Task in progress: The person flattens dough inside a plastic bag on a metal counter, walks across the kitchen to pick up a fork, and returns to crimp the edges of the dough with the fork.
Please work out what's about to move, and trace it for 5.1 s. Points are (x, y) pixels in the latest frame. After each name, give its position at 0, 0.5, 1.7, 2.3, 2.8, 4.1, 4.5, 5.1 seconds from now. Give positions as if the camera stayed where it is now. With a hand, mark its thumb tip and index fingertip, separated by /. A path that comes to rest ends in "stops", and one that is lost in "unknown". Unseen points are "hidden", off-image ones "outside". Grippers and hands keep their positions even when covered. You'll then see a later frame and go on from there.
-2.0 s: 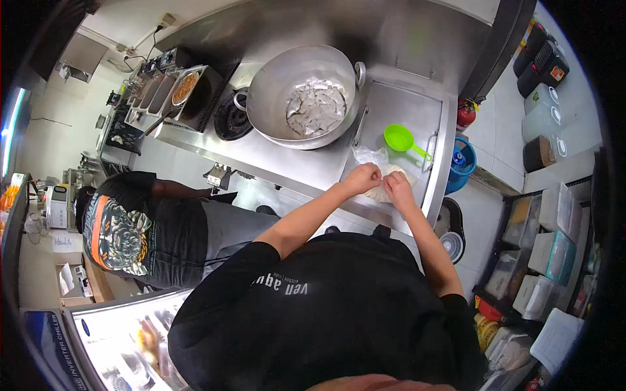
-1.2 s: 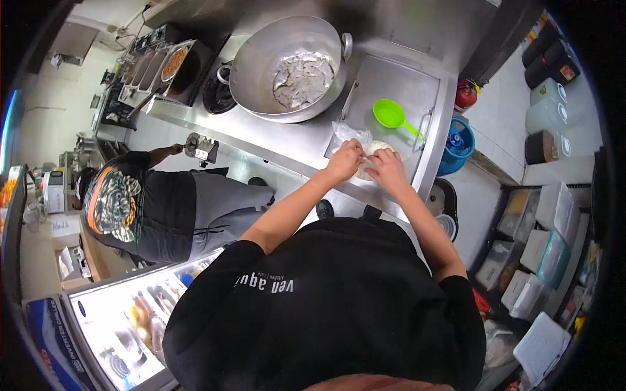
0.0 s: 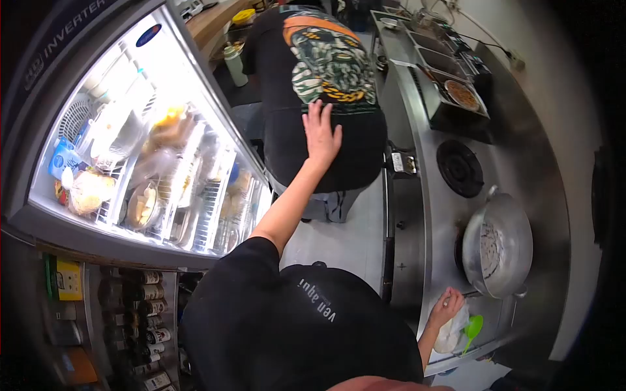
left hand: (339, 127)/(330, 106) (323, 137)/(324, 126) (410, 118)/(408, 115) (419, 109)/(418, 105) (433, 101)/(422, 80) (441, 109)/(430, 89) (426, 82)/(414, 66) (399, 44)/(388, 31)
right hand: (449, 291)/(452, 290) (440, 254)/(443, 253) (507, 261)/(509, 260) (512, 241)/(515, 239) (477, 287)/(478, 290) (474, 278)/(473, 282) (474, 242)/(475, 245) (475, 175)/(474, 179)

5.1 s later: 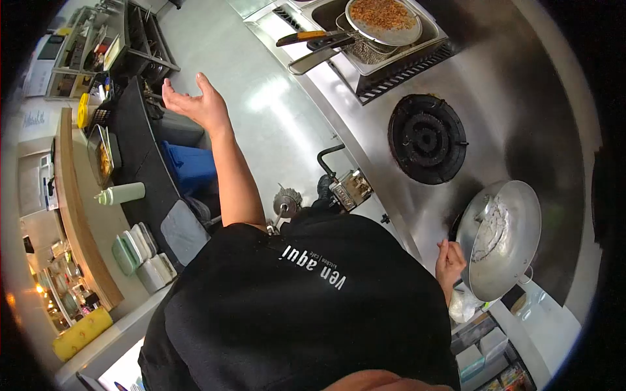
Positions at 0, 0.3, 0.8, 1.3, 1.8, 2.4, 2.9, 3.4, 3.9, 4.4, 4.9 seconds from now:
left hand: (202, 76)/(166, 82) (174, 74)/(135, 82) (149, 68)/(126, 74) (119, 113)/(107, 119) (93, 110)/(82, 119) (103, 83)/(97, 90) (100, 34)/(91, 38) (82, 49)/(75, 54) (75, 33)/(70, 36) (78, 23)/(73, 25) (91, 3)/(89, 1)
right hand: (443, 241)/(442, 246) (442, 209)/(441, 216) (330, 170)/(345, 182) (219, 87)/(227, 91) (181, 10)/(187, 13) (156, 13)/(160, 8) outside (116, 5)/(120, 0) outside (95, 15)/(94, 16) (81, 31)/(81, 32)

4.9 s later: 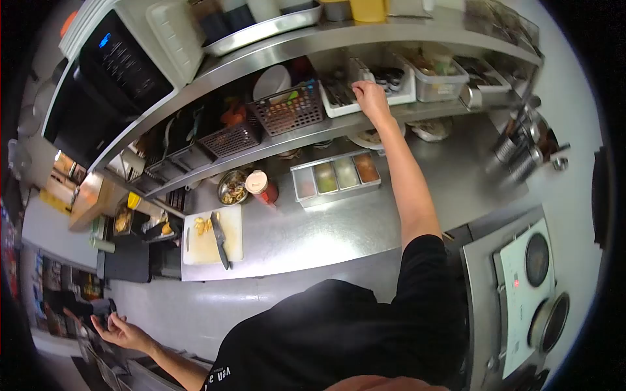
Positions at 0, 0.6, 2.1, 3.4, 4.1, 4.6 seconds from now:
left hand: (109, 316)/(94, 318) outside (174, 346)/(173, 345) (84, 319)/(80, 320) (81, 318)/(79, 318) (54, 292)/(54, 292)
right hand: (357, 88)/(356, 86) (327, 110)/(327, 107) (106, 207)/(104, 197) (79, 293)/(79, 294) (71, 299)/(73, 301) (71, 297)/(73, 298)

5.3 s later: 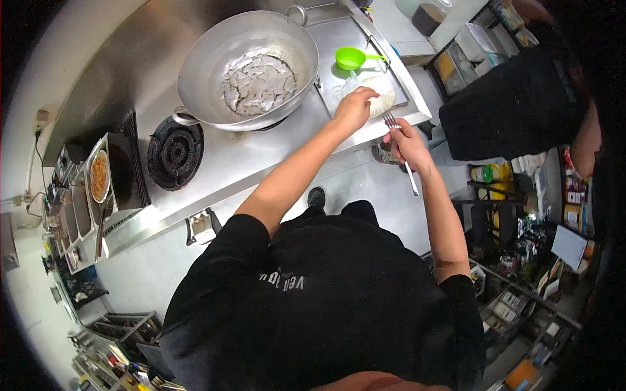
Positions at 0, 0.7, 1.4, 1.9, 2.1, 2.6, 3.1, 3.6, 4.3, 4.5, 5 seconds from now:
clear plastic bag with white contents: (377, 98) (364, 99) (364, 98) (362, 99) stops
metal fork: (402, 152) (400, 103) (399, 104) (394, 104) (391, 102) (388, 97) (389, 99) (389, 100) (395, 98) (393, 98) (392, 93)
left hand: (370, 103)/(378, 94) (372, 98)/(367, 95) (373, 98)/(369, 97) (369, 95)/(365, 94) (367, 95)/(363, 96) (367, 92)/(361, 92) (371, 87)/(365, 85) (370, 89)/(363, 89) (374, 88)/(371, 81) (371, 93)/(369, 85) (371, 93)/(368, 90)
right hand: (393, 131)/(386, 125) (392, 102)/(384, 95) (389, 100)/(384, 98) (384, 99)/(379, 94) (381, 96)/(377, 93) (382, 94)/(378, 91) (377, 91)/(372, 90) (377, 91)/(372, 90) (380, 91)/(376, 94) (379, 92)/(375, 94) (373, 87)/(378, 90)

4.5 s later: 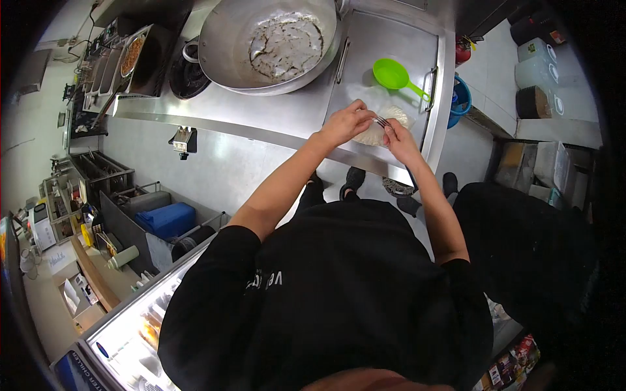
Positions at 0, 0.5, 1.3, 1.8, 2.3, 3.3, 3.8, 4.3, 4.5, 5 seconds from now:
metal fork: (396, 145) (395, 140) (407, 136) (394, 143) (391, 143) (392, 135) (392, 138) (391, 142) (391, 145) (389, 147)
left hand: (369, 124)/(374, 115) (370, 125)/(370, 119) (370, 130)/(368, 124) (370, 129)/(367, 126) (373, 129)/(369, 127) (373, 127)/(372, 124) (373, 131)/(376, 123) (376, 135)/(370, 130) stops
right hand: (386, 129)/(381, 127) (377, 120)/(386, 126) (395, 129)/(399, 129) (385, 132)/(387, 133) (376, 124)/(385, 135) (377, 123)/(381, 135) (375, 122)/(383, 138) (379, 130)/(385, 135) (379, 128)/(386, 135) (376, 129)/(384, 140)

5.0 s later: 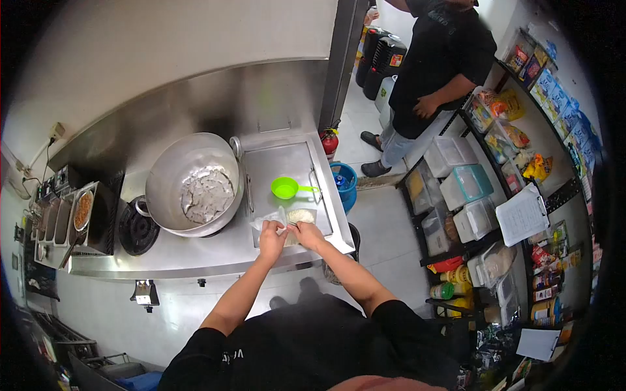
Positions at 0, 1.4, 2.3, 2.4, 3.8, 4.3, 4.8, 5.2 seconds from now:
clear plastic bag with white contents: (291, 224) (294, 222) (281, 234) (282, 234) (293, 222) stops
left hand: (288, 230)/(283, 230) (288, 229)/(285, 228) (74, 374)/(77, 383) (83, 383)/(84, 387) (288, 236)/(285, 234) (291, 231)/(287, 221) (291, 229)/(288, 225) (291, 229)/(286, 230)

